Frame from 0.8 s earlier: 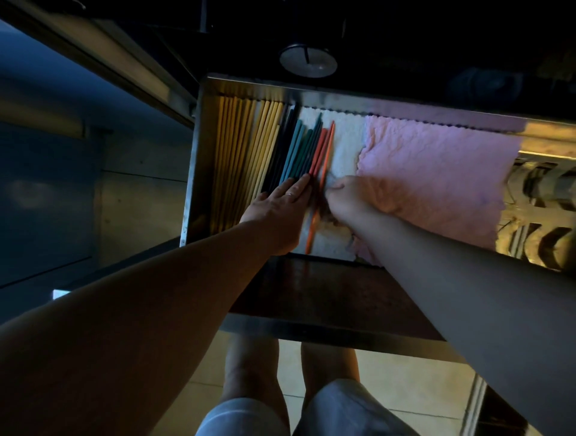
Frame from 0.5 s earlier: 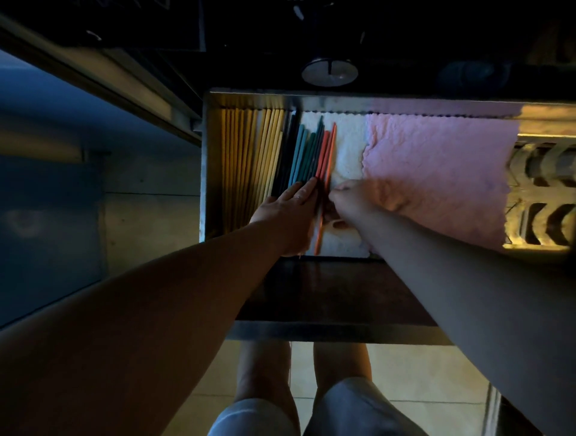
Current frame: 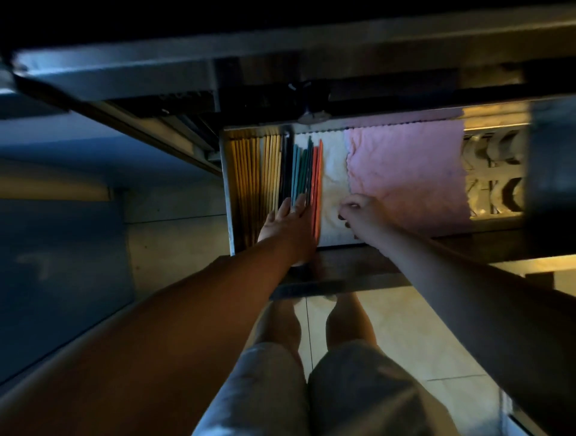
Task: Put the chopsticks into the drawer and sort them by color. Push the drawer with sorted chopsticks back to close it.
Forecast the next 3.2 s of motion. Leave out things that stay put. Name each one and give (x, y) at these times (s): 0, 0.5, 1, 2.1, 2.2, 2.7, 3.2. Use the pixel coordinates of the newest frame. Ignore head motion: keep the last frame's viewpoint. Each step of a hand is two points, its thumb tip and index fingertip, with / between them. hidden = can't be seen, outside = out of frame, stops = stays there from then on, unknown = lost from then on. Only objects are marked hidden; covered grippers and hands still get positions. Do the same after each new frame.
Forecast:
stainless steel drawer: (400, 187) (400, 187) (400, 187) (404, 176) (404, 169) (405, 142) (407, 123)
left hand: (308, 239)/(309, 197) (373, 274)/(348, 231) (459, 348)/(414, 298) (355, 256)/(373, 256) (355, 239)/(375, 243) (367, 125)/(378, 162) (370, 76)/(367, 114)
right hand: (338, 205)/(334, 206) (402, 244)/(405, 217) (504, 336)/(503, 272) outside/(493, 248) outside/(493, 234) outside/(501, 150) outside/(502, 113)

